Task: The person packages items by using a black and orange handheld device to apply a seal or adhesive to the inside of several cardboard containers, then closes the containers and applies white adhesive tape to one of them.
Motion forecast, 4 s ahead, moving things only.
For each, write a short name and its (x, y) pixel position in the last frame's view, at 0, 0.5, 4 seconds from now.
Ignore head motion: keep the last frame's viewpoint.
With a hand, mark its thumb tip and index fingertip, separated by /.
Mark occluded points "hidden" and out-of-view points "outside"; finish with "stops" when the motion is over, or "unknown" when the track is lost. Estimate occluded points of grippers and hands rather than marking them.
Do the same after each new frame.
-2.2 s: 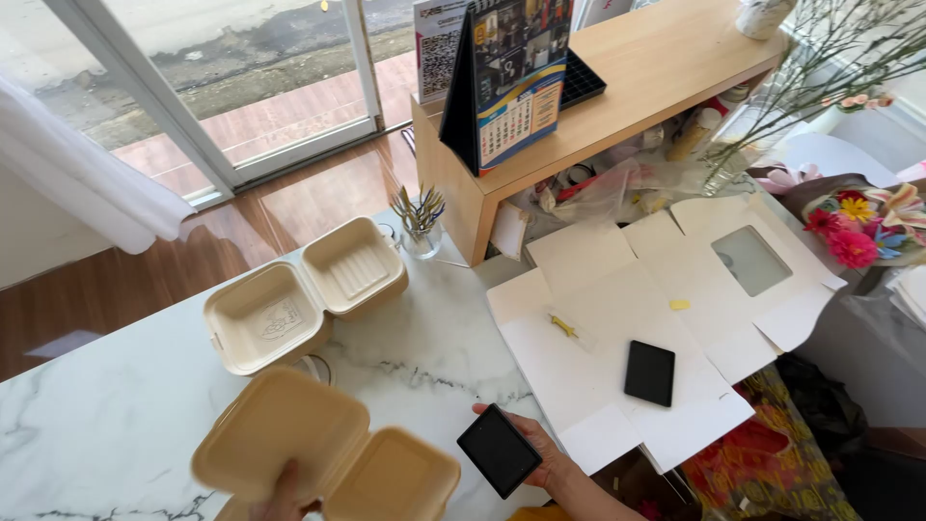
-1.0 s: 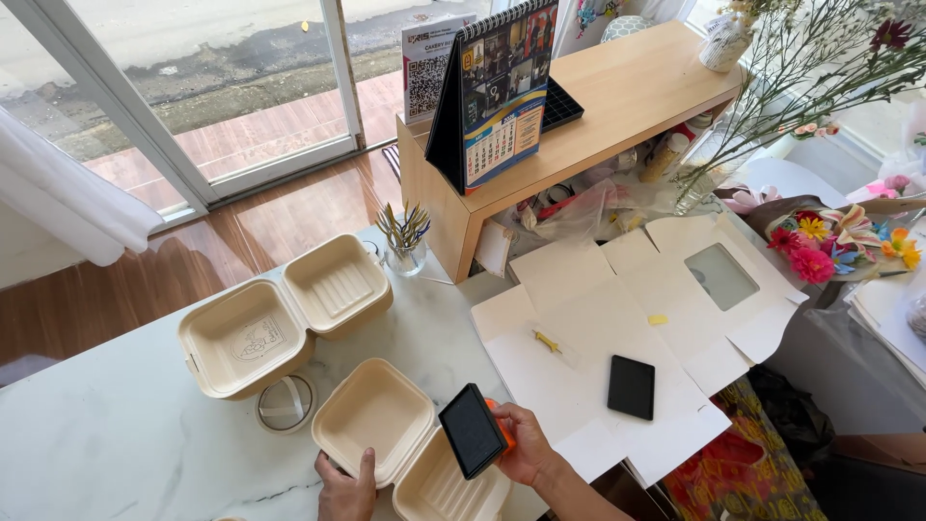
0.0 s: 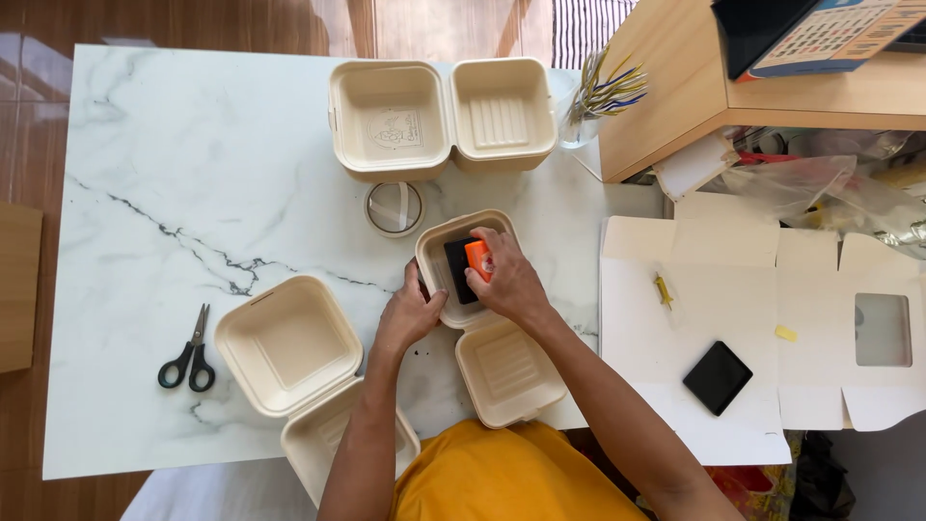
black and orange stamp: (470, 265) (460, 266) (609, 282)
beige clamshell container: (488, 316) (487, 313) (447, 279)
left hand: (443, 291)/(418, 259) (445, 289)/(416, 253) (400, 266)/(405, 280)
right hand: (471, 272)/(478, 230) (460, 275)/(463, 230) (651, 288)/(625, 264)

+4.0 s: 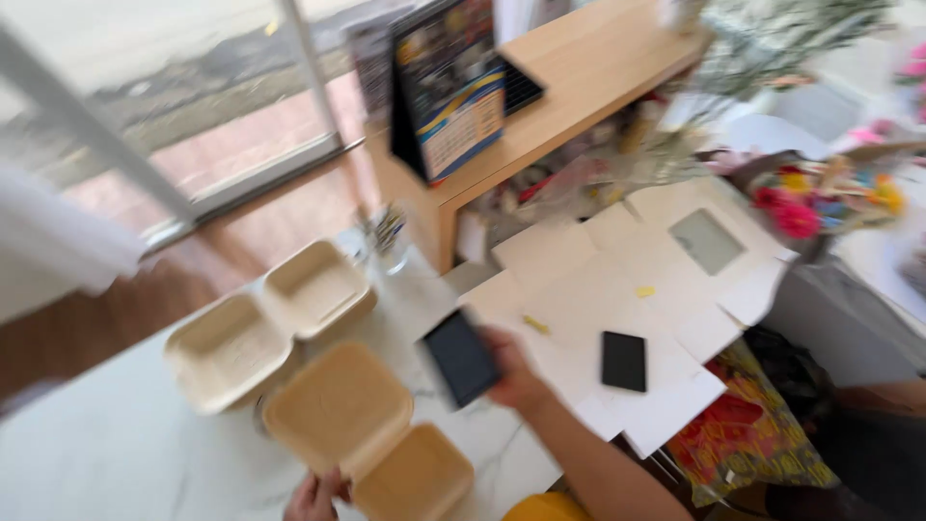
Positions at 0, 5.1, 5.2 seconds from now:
black and orange stamp: (462, 357) (498, 423) (504, 418)
beige clamshell container: (373, 439) (264, 320) (264, 320)
beige clamshell container: hidden (365, 440) (390, 445)
left hand: (323, 460)/(338, 468) (343, 450)/(339, 448) (353, 450)/(347, 447)
right hand: (491, 340)/(463, 337) (508, 390)/(479, 384) (516, 389)/(482, 378)

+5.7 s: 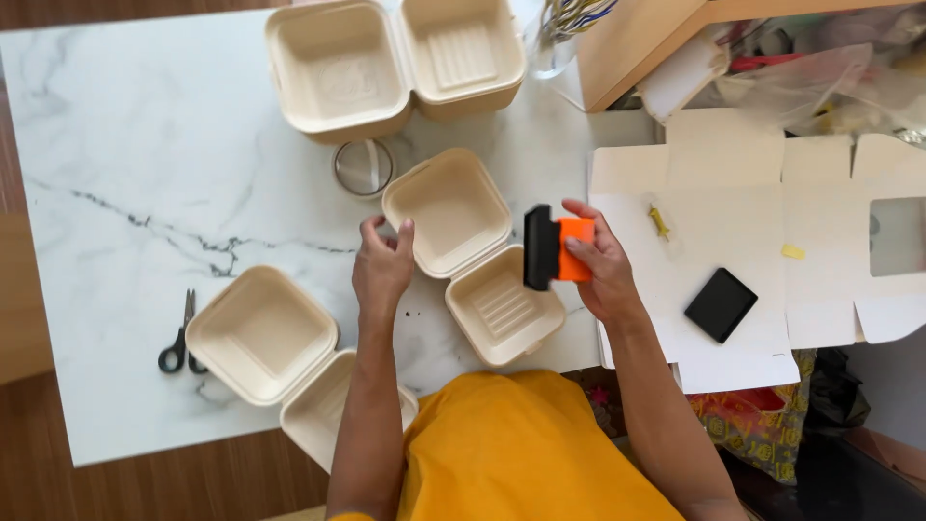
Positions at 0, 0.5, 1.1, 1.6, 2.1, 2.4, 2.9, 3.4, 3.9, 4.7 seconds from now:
black and orange stamp: (557, 247) (443, 213) (438, 213) (435, 214) (424, 200) (428, 200) (426, 204) (422, 197) (521, 179) (534, 282)
beige clamshell container: (473, 258) (466, 260) (468, 260) (468, 260) (461, 253) (464, 249) (469, 260) (465, 250) (449, 260) (391, 43)
left hand: (411, 224)/(385, 223) (402, 218)/(392, 206) (413, 216)/(399, 211) (423, 213)/(398, 203) (422, 218)/(405, 200) (423, 218)/(410, 198) (424, 225)/(412, 205) (420, 232)/(409, 214) (406, 250)/(402, 230) (452, 149)/(453, 132)
right hand: (568, 240)/(566, 204) (444, 218)/(441, 176) (436, 222)/(434, 176) (408, 196)/(413, 145) (425, 214)/(420, 138) (424, 216)/(412, 148) (425, 218)/(418, 153) (425, 204)/(418, 138) (536, 164)/(568, 115) (551, 261)/(546, 242)

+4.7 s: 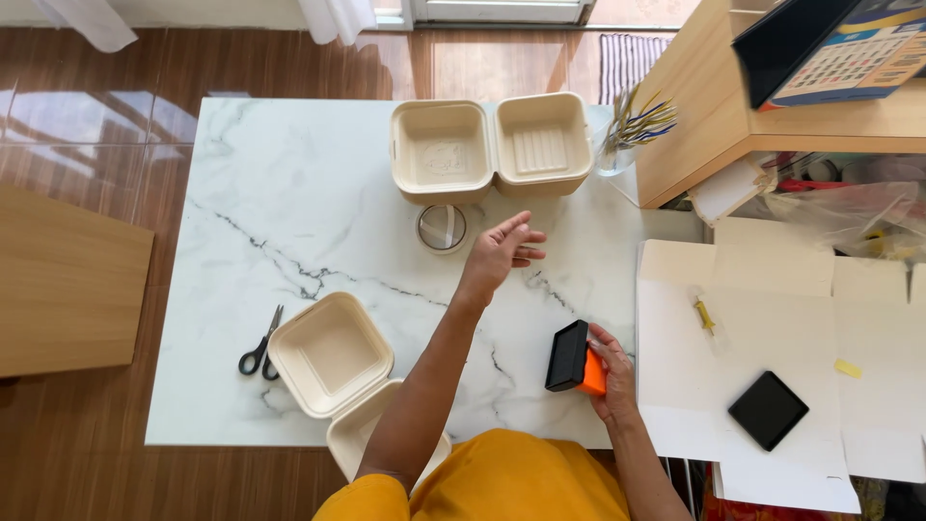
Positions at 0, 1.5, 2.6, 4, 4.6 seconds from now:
black and orange stamp: (576, 360) (583, 356) (583, 352) (566, 285) (539, 285)
beige clamshell container: (357, 394) (366, 395) (358, 402) (557, 333) (560, 336)
left hand: (522, 226)/(524, 212) (312, 312)/(308, 315) (337, 406)/(318, 385) (503, 296)/(477, 281) (511, 284)/(492, 264)
right hand: (596, 342)/(592, 324) (600, 335)/(594, 315) (601, 334)/(596, 314) (570, 289)/(582, 253) (539, 292)/(544, 255)

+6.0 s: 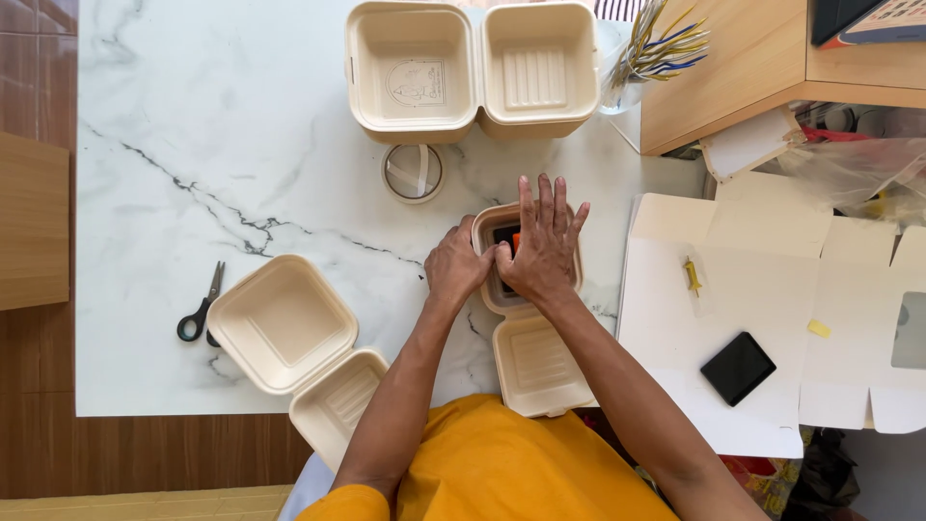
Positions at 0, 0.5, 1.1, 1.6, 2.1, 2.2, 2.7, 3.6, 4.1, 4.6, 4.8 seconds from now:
black and orange stamp: (512, 243) (506, 238) (504, 237) (503, 245) (628, 222) (666, 244) (661, 315) (577, 299) (571, 304) stops
beige clamshell container: (535, 313) (533, 309) (534, 316) (530, 313) (535, 303) (535, 298) (495, 51) (478, 52) stops
left hand: (499, 244)/(477, 222) (498, 248)/(477, 221) (493, 247)/(479, 224) (485, 247)/(476, 225) (483, 252)/(474, 267) (482, 246)/(477, 263) (426, 107)/(448, 129) (248, 260)/(245, 259) (236, 274)/(234, 274) (219, 315)/(208, 296) (239, 355)/(207, 308)
right hand: (501, 247)/(526, 177) (506, 250)/(512, 181) (508, 245)/(511, 185) (507, 246)/(514, 187) (650, 205)/(678, 174) (705, 225)/(700, 199) (697, 305)/(685, 299) (601, 294)/(594, 284) (594, 298)/(585, 281) stops

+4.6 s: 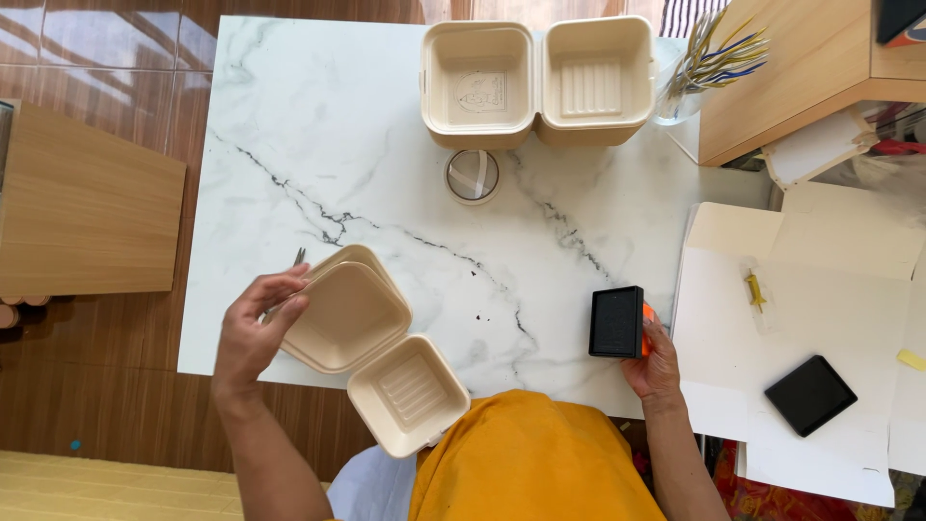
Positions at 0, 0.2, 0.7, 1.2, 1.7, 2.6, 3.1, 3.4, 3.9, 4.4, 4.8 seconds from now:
black and orange stamp: (621, 323) (619, 325) (621, 323) (661, 310) (700, 293) (570, 272) (564, 256) (560, 257) (556, 247) (550, 255) (722, 291)
beige clamshell container: (376, 352) (375, 358) (461, 345) (539, 334) (610, 323) (592, 326) (591, 321) (586, 328) (586, 325) (585, 328) (576, 269)
left hand: (306, 297)/(298, 281) (317, 333)/(294, 294) unknown
right hand: (645, 318)/(636, 300) (642, 319)/(634, 299) (646, 319)/(638, 300) (698, 313)/(681, 300) (715, 294)/(732, 262) (571, 280)/(580, 241) (548, 254)/(574, 199) (550, 260)/(570, 204) (552, 257)/(555, 206) (547, 265)/(553, 214) (731, 284)/(807, 245)

